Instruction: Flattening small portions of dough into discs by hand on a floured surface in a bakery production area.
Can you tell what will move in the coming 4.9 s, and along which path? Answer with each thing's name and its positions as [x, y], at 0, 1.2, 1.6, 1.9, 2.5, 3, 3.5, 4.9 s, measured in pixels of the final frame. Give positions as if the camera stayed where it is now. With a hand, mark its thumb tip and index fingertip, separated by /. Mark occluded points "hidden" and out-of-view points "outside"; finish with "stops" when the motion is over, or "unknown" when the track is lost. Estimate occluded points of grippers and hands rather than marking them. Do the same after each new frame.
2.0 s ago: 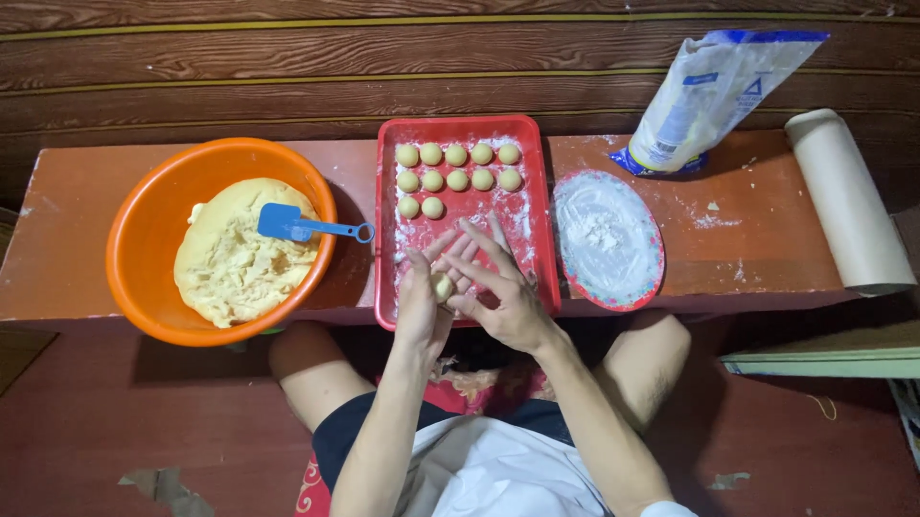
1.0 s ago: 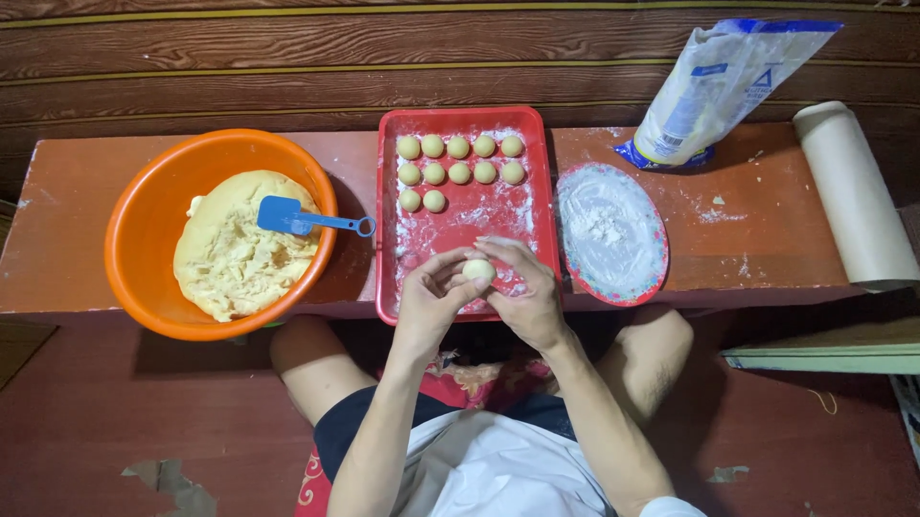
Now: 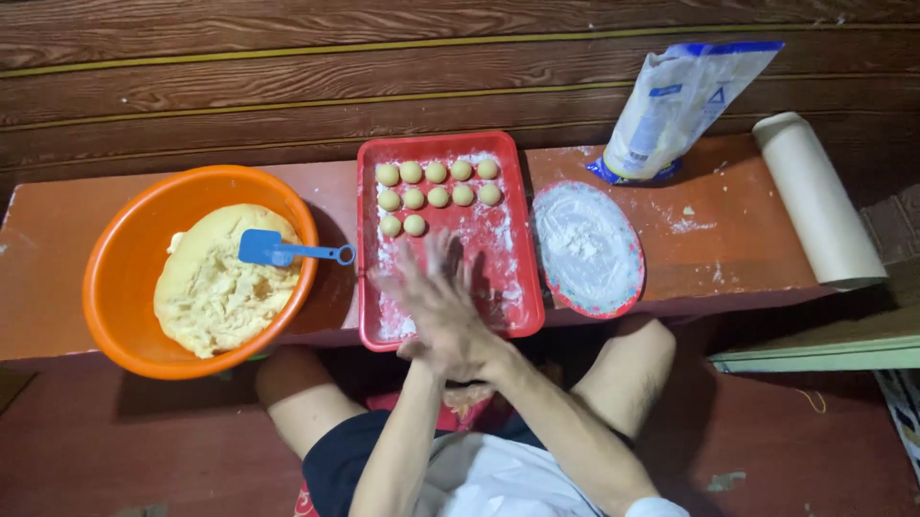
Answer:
round dough ball: hidden hidden [450, 292] [464, 267] [458, 275] [456, 274] [457, 276] hidden
left hand: [400, 346]/[406, 244] [415, 268]/[441, 249] [377, 258]/[437, 221] [471, 284]/[452, 248] [458, 276]/[464, 270] [463, 278]/[465, 269] [458, 279]/[457, 264] [376, 262]/[433, 225]
right hand: [405, 307]/[391, 237] [403, 260]/[404, 210] [434, 314]/[434, 273] [454, 276]/[463, 251] [456, 291]/[450, 259] [457, 291]/[453, 258] [456, 287]/[456, 258] [402, 329]/[377, 256]

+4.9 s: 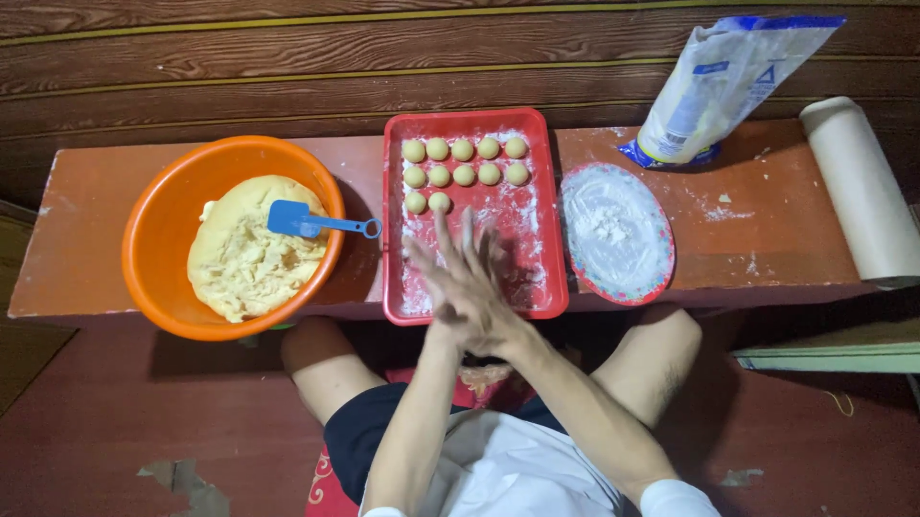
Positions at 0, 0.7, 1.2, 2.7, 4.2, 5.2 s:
round dough ball: hidden hidden [459, 278] [474, 267] [468, 201] [469, 201]
left hand: [400, 250]/[457, 217] [409, 259]/[454, 225] [403, 237]/[451, 206] [473, 268]/[472, 251] [469, 285]/[455, 271] [470, 287]/[455, 274]
right hand: [423, 316]/[402, 244] [415, 322]/[391, 248] [451, 300]/[447, 258] [470, 284]/[474, 248] [460, 216]/[469, 183] [464, 217]/[474, 193]

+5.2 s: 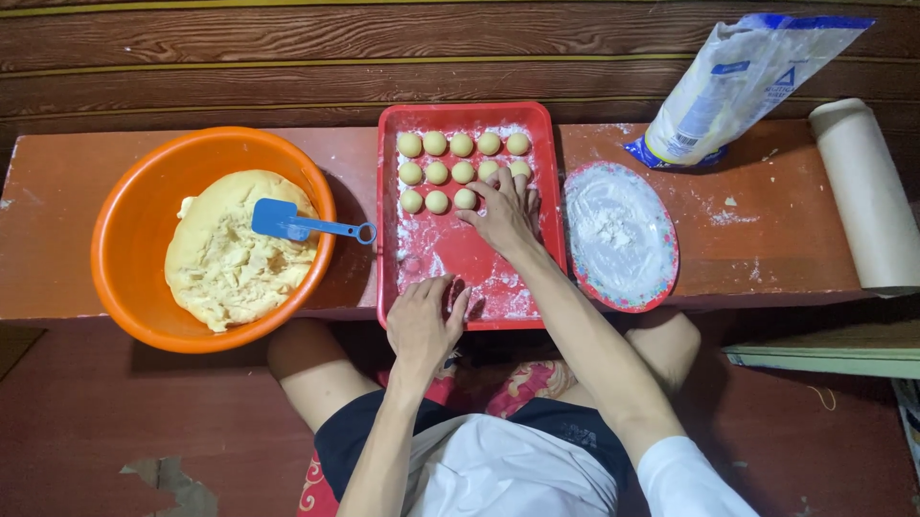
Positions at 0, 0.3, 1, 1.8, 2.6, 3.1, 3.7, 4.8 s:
blue spatula: [302, 223] [302, 223] [302, 223] [302, 223] [302, 223] [302, 223] [284, 211] [297, 213]
left hand: [467, 294]/[452, 279] [466, 293]/[452, 279] [467, 289]/[453, 277] [467, 291]/[453, 278] [470, 291]/[454, 279] [469, 289]/[455, 277] [246, 264]/[209, 226] [257, 255]/[258, 228]
right hand: [460, 217]/[470, 191] [445, 217]/[461, 185] [436, 213]/[448, 190] [437, 212]/[447, 192] [463, 217]/[474, 194] [475, 192]/[482, 177] [318, 221]/[300, 200] [333, 229]/[316, 221]

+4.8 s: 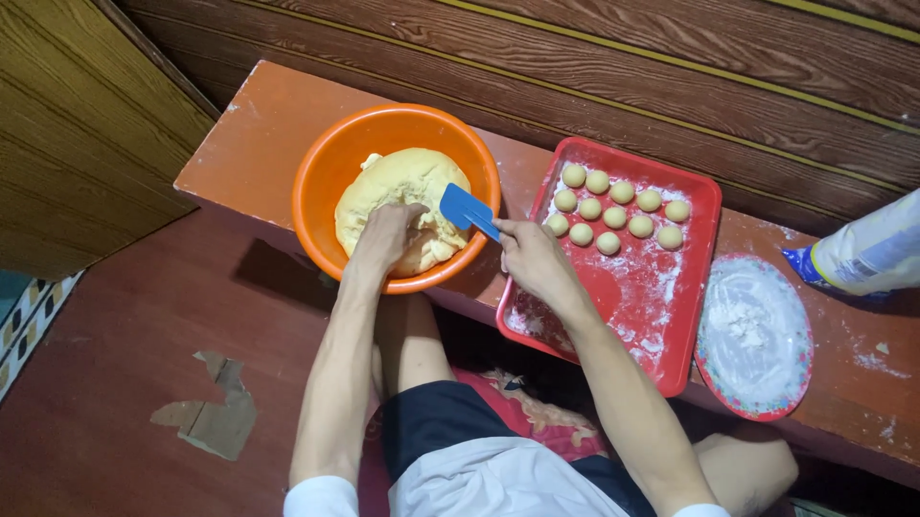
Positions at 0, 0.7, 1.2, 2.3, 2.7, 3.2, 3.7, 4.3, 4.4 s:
blue spatula: [479, 217] [473, 222] [453, 231] [447, 212] [443, 210] [441, 224] stops
small dough portion: hidden [422, 211] [420, 203] [396, 196] [387, 194] [411, 194] [421, 202] [416, 203] [410, 199]
left hand: [418, 239]/[428, 217] [422, 228]/[428, 210] [425, 210]/[423, 199] [356, 168]/[384, 215] [384, 168]/[393, 201] [426, 192]/[429, 175] [433, 202]/[436, 192] [426, 199]/[434, 191] [419, 195]/[427, 188]
right hand: [505, 241]/[489, 229] [492, 248]/[480, 246] [467, 250]/[461, 249] [465, 227]/[461, 209] [464, 225]/[459, 207] [449, 213]/[437, 178] [437, 222]/[437, 192] [434, 215]/[435, 212] [437, 219]/[438, 212]

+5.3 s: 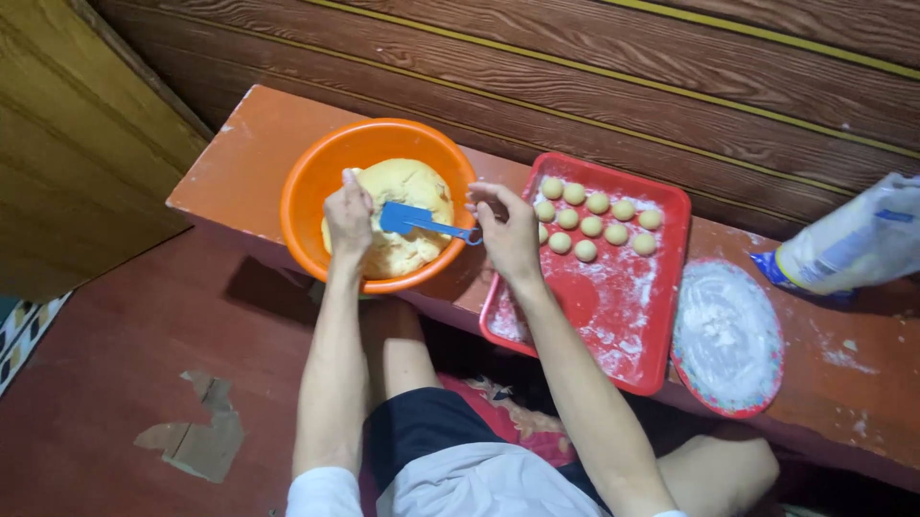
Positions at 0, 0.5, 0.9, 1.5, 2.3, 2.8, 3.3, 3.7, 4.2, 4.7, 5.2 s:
blue spatula: [423, 221] [423, 221] [423, 221] [423, 221] [423, 221] [423, 221] [430, 210] [593, 301] [578, 322] [577, 317] [569, 309]
small dough portion: [355, 177] [541, 285] [594, 361] [593, 331] [592, 299] [568, 292] [547, 285] [531, 281] [550, 298] [551, 300] [544, 304]
left hand: [346, 176]/[373, 214] [534, 271]/[538, 215] [599, 301]/[615, 248] [609, 299]/[631, 252] [598, 293]/[596, 282] [536, 291]/[533, 278] [515, 284]/[511, 263] [540, 279]/[534, 262] [552, 287]/[554, 277] [549, 286]/[551, 277] [541, 289]/[546, 281]
right hand: [481, 207]/[469, 185] [578, 245]/[549, 211] [584, 340]/[613, 292] [656, 331]/[676, 297] [636, 321]/[630, 297] [481, 255]/[476, 238] [463, 242]/[452, 210] [600, 339]/[598, 316] [587, 353]/[582, 329] [582, 349]/[577, 325] [573, 338]/[568, 314]

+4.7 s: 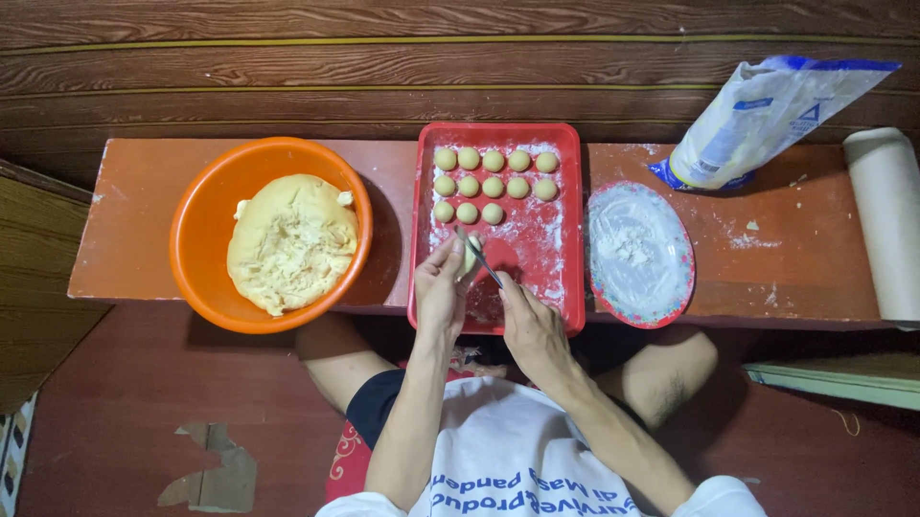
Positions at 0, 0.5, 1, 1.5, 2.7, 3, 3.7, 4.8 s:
blue spatula: [487, 267] [477, 263] [449, 255] [320, 214] [343, 233] stops
small dough portion: [466, 256] [461, 262] [404, 242] [248, 261] [513, 269] [506, 264] [492, 252] [491, 241]
left hand: [458, 244]/[461, 232] [452, 249]/[458, 238] [397, 242]/[395, 231] [252, 229]/[264, 241] [533, 246]/[543, 217] [424, 223]/[461, 262] [498, 249]/[506, 246] [491, 247]/[487, 233]
right hand: [504, 294]/[494, 273] [492, 287]/[483, 266] [466, 283]/[453, 289] [346, 221]/[344, 194] [583, 211]/[584, 183] [516, 233]/[496, 219] [490, 277]/[483, 227] [495, 247]/[495, 229]

